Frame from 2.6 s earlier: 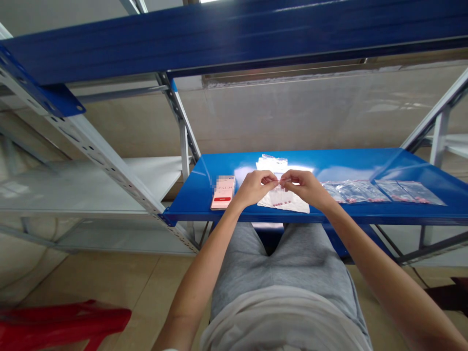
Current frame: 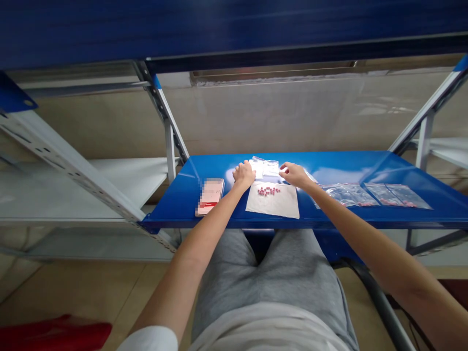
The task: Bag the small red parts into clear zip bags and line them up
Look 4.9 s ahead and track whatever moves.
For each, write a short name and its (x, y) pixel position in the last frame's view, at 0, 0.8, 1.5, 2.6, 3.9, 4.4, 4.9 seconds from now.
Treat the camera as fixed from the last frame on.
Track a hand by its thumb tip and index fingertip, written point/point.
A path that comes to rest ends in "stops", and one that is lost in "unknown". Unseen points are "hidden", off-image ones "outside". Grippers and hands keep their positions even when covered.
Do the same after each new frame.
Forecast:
clear zip bag: (254, 168) (258, 176) (261, 185) (243, 180) (262, 189) (258, 189) (255, 193)
left hand: (254, 170)/(249, 165) (258, 186)/(257, 179) (270, 190)/(261, 172) (250, 179)/(246, 178) (272, 198)/(266, 182) (267, 196)/(261, 181) (269, 199)/(262, 185)
right hand: (282, 173)/(281, 170) (262, 180)/(266, 172) (259, 181)/(265, 191) (283, 189)/(281, 190) (271, 181)/(267, 182) (281, 189)/(276, 189) (276, 182)/(274, 184)

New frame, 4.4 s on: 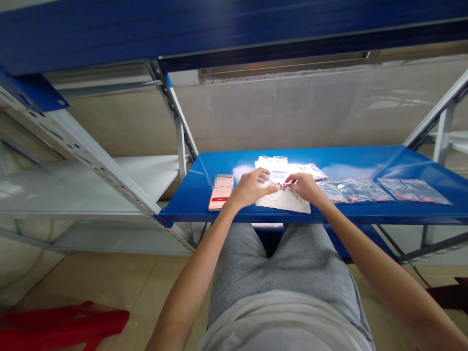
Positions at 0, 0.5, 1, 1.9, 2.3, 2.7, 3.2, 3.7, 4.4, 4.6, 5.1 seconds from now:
right hand: (291, 184)/(285, 184) (286, 177)/(284, 180) (277, 183)/(275, 187) (275, 181)/(277, 190) (289, 184)/(287, 184) (289, 184)/(288, 186) (279, 182)/(275, 185) (286, 188)/(284, 190) (281, 179)/(281, 182) (275, 181)/(276, 186) (291, 184)/(287, 184)

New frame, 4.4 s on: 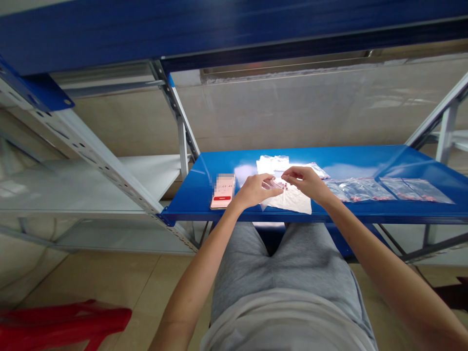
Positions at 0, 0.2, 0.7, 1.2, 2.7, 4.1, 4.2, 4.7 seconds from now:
left hand: (284, 191)/(277, 181) (284, 191)/(279, 182) (283, 190)/(276, 181) (282, 189)/(275, 181) (282, 189)/(277, 181) (279, 190)/(274, 177) (277, 184)/(274, 176) (273, 175)/(271, 178)
right hand: (282, 177)/(283, 181) (277, 180)/(277, 184) (293, 183)/(289, 183) (289, 186)/(288, 189) (290, 183)/(286, 184) (278, 197)/(277, 196) (279, 191)/(280, 193) (281, 181)/(281, 184)

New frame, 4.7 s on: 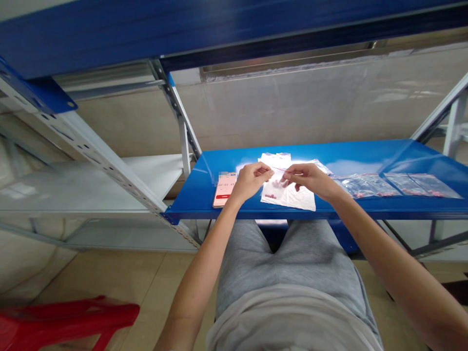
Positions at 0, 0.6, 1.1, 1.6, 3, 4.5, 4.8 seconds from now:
clear zip bag: (276, 184) (278, 183) (278, 180) (279, 182) (277, 191) (299, 175) (325, 157)
left hand: (274, 173)/(273, 175) (276, 172)/(274, 174) (273, 169)/(273, 173) (278, 171)/(276, 173) (280, 177)/(278, 180) (293, 177)/(292, 171) (315, 164)/(314, 161)
right hand: (283, 178)/(283, 182) (285, 171)/(286, 171) (285, 171)/(288, 174) (284, 172)/(287, 174) (284, 177)/(282, 181) (300, 185)/(296, 176) (328, 159)/(329, 159)

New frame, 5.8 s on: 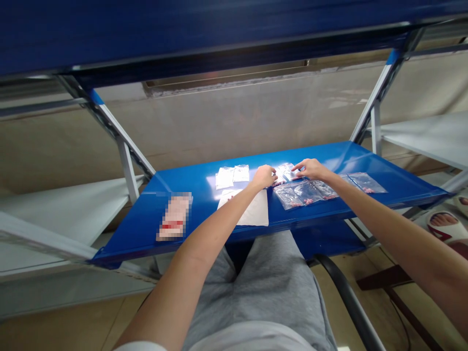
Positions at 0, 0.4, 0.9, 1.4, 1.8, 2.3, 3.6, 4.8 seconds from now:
clear zip bag: (225, 178) (225, 178) (223, 178) (224, 171) (218, 192) (220, 204) (211, 196) (223, 208)
left hand: (277, 178)/(277, 176) (276, 175)/(278, 173) (226, 179)/(222, 175) (221, 176)/(220, 171) (228, 199)/(221, 178) (234, 205)/(225, 190) (224, 199)/(221, 188) (233, 213)/(231, 200)
right hand: (297, 175)/(293, 172) (303, 173)/(293, 175) (259, 170)/(254, 170) (231, 169)/(232, 165) (222, 187)/(233, 190) (222, 198)/(228, 208) (250, 198)/(247, 198) (244, 198)/(244, 200)

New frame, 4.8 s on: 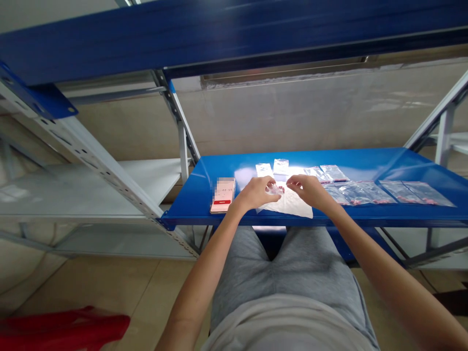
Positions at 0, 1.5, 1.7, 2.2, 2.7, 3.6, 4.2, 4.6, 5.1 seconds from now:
right hand: (288, 186)/(286, 188) (286, 188)/(284, 189) (282, 187)/(280, 189) (288, 191)/(284, 188) (284, 190)/(280, 190) (279, 186)/(276, 188) (282, 190)/(279, 190) (280, 183)/(279, 186) (281, 188)/(279, 190)

